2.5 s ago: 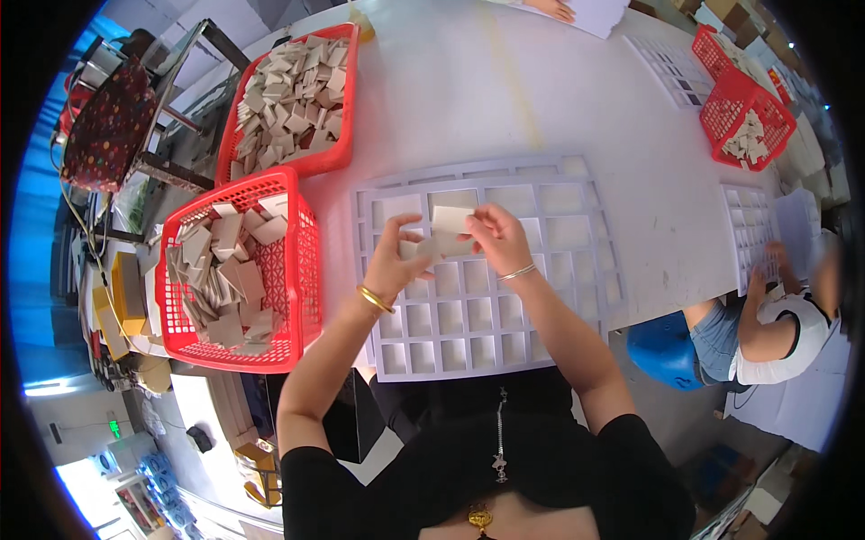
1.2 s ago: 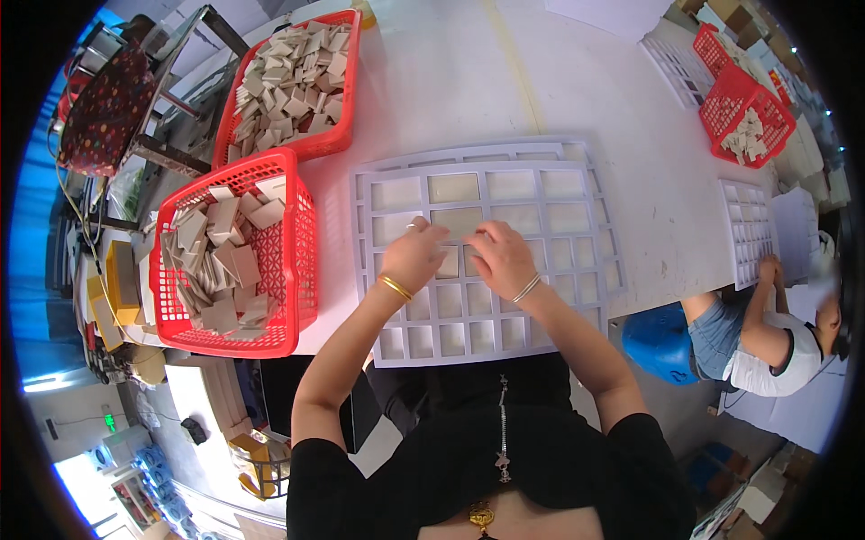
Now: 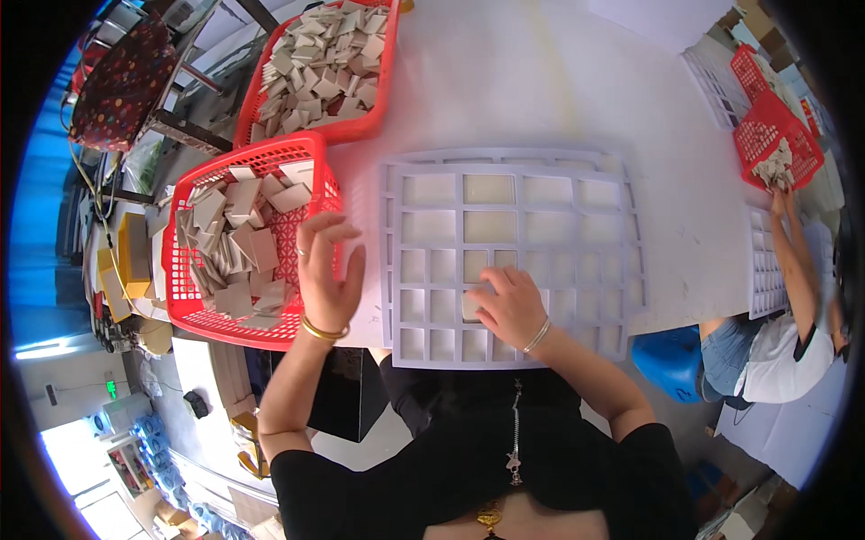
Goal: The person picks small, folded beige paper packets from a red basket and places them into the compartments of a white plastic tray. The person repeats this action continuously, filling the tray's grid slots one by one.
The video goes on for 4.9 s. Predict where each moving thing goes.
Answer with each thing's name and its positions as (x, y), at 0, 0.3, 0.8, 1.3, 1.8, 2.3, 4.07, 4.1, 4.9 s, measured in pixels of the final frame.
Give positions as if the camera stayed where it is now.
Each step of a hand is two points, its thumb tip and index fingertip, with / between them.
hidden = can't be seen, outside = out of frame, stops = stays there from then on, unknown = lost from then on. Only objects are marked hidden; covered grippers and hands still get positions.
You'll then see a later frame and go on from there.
white plastic grid tray: (511, 265) (511, 265) (511, 265) (511, 265) (511, 265) (511, 265) (581, 276) (594, 274) (705, 263)
small beige packet: (504, 259) (504, 259) (504, 259) (504, 259) (504, 259) (504, 259) (566, 264) (583, 261) hidden
small beige packet: (476, 265) (476, 265) (476, 265) (476, 265) (476, 265) (476, 265) (536, 263) (554, 261) hidden
small beige packet: (473, 305) (475, 307) (476, 312) (477, 308) (504, 292) (504, 306) (559, 299) (576, 296) hidden
small beige packet: hidden hidden hidden (365, 81) (419, 181) (476, 297) (531, 299) (548, 297) hidden
left hand: (353, 247)/(352, 231) (288, 130)/(290, 118) (341, 140)/(333, 128) (360, 89)/(355, 86) (466, 303)/(469, 272) (489, 333)/(498, 319) (460, 342)/(446, 317) (475, 342)/(464, 317) (277, 231)/(264, 221)
right hand: (481, 309)/(474, 293) (483, 316)/(483, 308) (484, 326)/(482, 317) (484, 327)/(485, 310) (515, 296)/(514, 283) (511, 303)/(513, 296) (672, 302)/(675, 296) (684, 302)/(686, 298) (682, 251)/(688, 237)

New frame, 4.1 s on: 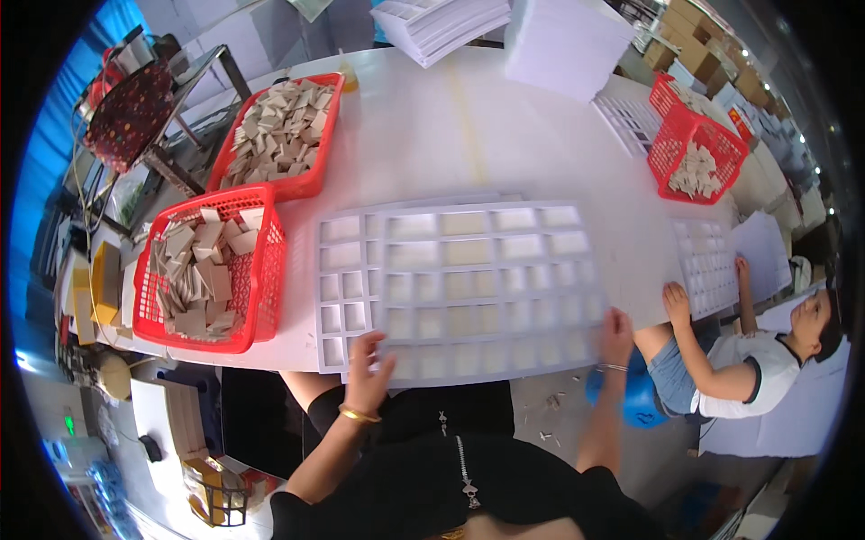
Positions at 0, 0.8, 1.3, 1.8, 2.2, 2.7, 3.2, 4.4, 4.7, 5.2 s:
white plastic grid tray: (492, 288) (620, 266) (697, 258) stops
large beige packet: hidden hidden hidden (318, 277) (380, 249) (392, 251) (396, 250) (395, 254) (395, 251) (383, 248)
large beige packet: hidden hidden hidden (339, 295) (446, 256) (457, 225) (404, 199) (382, 221) stops
left hand: (392, 360)/(381, 336) (232, 258)/(223, 250) (229, 281)/(216, 275) (332, 297)/(320, 272) (369, 262)/(365, 248) (370, 252)/(379, 236) (394, 271)/(406, 253) (387, 286)/(393, 268) (380, 272)/(390, 259) (286, 158)/(282, 143)
right hand: (606, 313)/(609, 311) (587, 262)/(592, 249) (479, 278)/(479, 264) (363, 317)/(369, 295) (457, 272)/(462, 268) (474, 248)/(478, 238) (424, 212)/(425, 200) (400, 231)/(394, 223) (402, 235)/(396, 234) (395, 255)/(396, 247)

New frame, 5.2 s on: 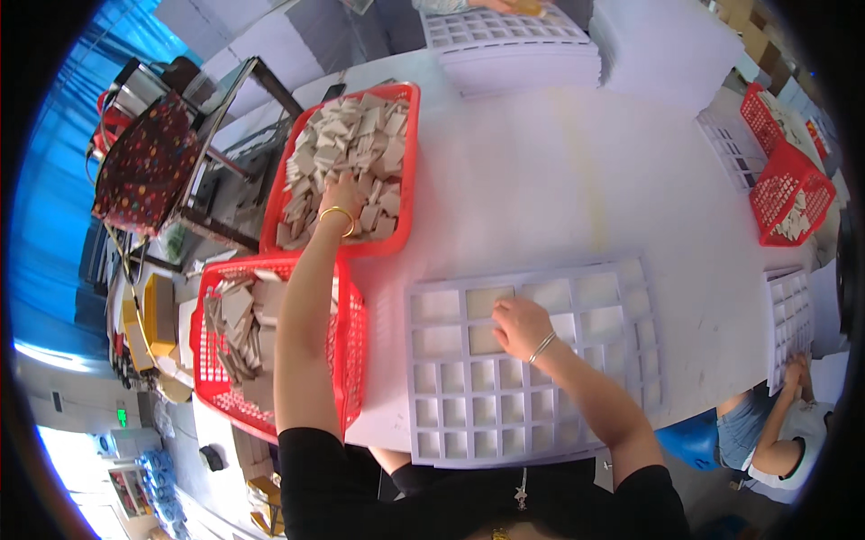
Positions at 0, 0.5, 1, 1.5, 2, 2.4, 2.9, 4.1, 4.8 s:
small beige packet: hidden hidden (407, 214) (499, 347) (487, 360) (487, 366) stops
small beige packet: hidden hidden (385, 192) (437, 353) (444, 398) (448, 396) (465, 394) (513, 365) (511, 367)
small beige packet: hidden hidden hidden hidden hidden hidden (450, 381) (474, 398) (524, 386)
left hand: (357, 195)/(350, 175) (372, 197)/(369, 188) (378, 198)/(391, 189) (433, 360)/(440, 350) (437, 403)/(443, 394) (442, 402)/(445, 392) (454, 399)/(461, 386) (465, 402)/(463, 397) (471, 400)/(466, 386)
right hand: (498, 330)/(500, 321) (498, 335)/(501, 325) (495, 311)/(500, 298) (507, 354)/(505, 340) (497, 350)/(488, 347) (493, 359)/(483, 353) (480, 395)/(481, 386) (519, 358)/(515, 357) (534, 381)/(534, 371)

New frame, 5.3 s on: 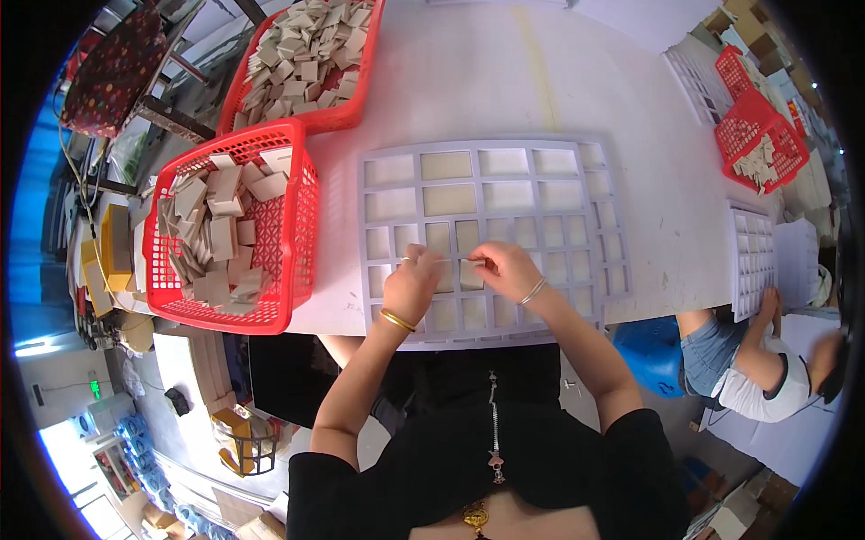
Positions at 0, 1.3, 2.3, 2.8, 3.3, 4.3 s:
white plastic grid tray: (478, 238) (485, 229) (675, 224) (753, 257) stops
large beige packet: (446, 165) (453, 147) hidden hidden hidden hidden
large beige packet: hidden hidden hidden (276, 167) (375, 203) (477, 142)
large beige packet: hidden hidden hidden hidden (322, 191) (356, 209)
left hand: (434, 273)/(438, 263) (367, 298)/(348, 276) (268, 174)/(256, 153) (268, 169)/(255, 165) (347, 196)/(341, 180) (382, 221)/(371, 213)
right hand: (478, 270)/(474, 260) (594, 263)/(603, 253) (678, 223)/(695, 206) (652, 215)/(661, 192) (417, 205)/(420, 174) (495, 143)/(492, 130)

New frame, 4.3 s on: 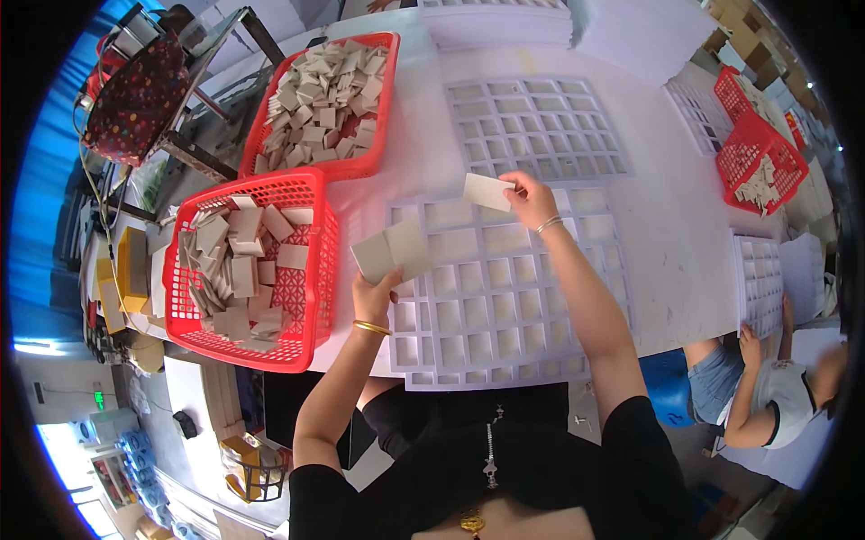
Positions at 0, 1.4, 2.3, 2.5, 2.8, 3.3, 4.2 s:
large beige packet: (488, 192) (499, 207) stops
large beige packet: (408, 247) (510, 236) (501, 243) (505, 244) (504, 247) (498, 245) (505, 238)
large beige packet: (374, 256) (290, 255) hidden hidden hidden hidden hidden
left hand: (399, 269)/(388, 261) (287, 263)/(281, 257) (321, 131)/(324, 121) (355, 134)/(349, 120) (371, 148)/(355, 129) (329, 104)/(314, 100) (473, 285)/(494, 283)
right hand: (505, 192)/(503, 180) (521, 227)/(523, 211) (514, 252)/(498, 247) (514, 258)/(501, 255) (510, 263)/(499, 259) (504, 261)/(492, 259) (511, 299)/(507, 281)

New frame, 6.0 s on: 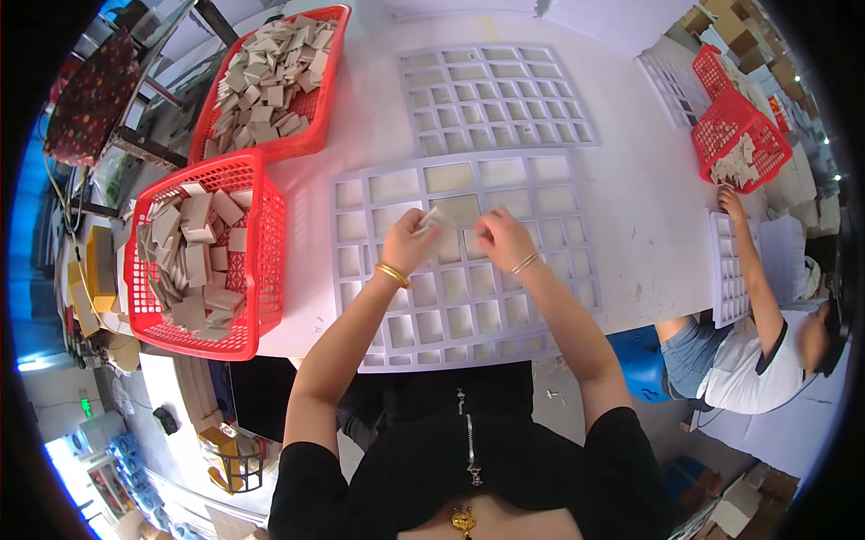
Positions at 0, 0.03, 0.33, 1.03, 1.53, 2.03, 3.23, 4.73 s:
white plastic grid tray: (478, 246) (478, 246) (478, 246) (478, 246) (478, 246) (478, 246) (481, 247) (663, 270)
small beige packet: (437, 220) (436, 221) (435, 220) (440, 257) (488, 255) (484, 278) (481, 279) hidden
small beige packet: hidden hidden hidden (429, 280) (449, 282) (454, 282) (454, 282) hidden
left hand: (439, 230)/(433, 228) (441, 232)/(433, 230) (436, 228)/(427, 222) (428, 263)/(423, 247) (443, 285)/(448, 263) (450, 280)/(446, 267) (377, 292)/(360, 268) (329, 281)/(323, 274)
right hand: (482, 238)/(479, 229) (482, 238)/(480, 229) (486, 244)/(476, 235) (458, 250)/(450, 233) (490, 248)/(494, 240) (486, 270)/(490, 264) (560, 262)/(572, 239) (442, 281)/(437, 263)

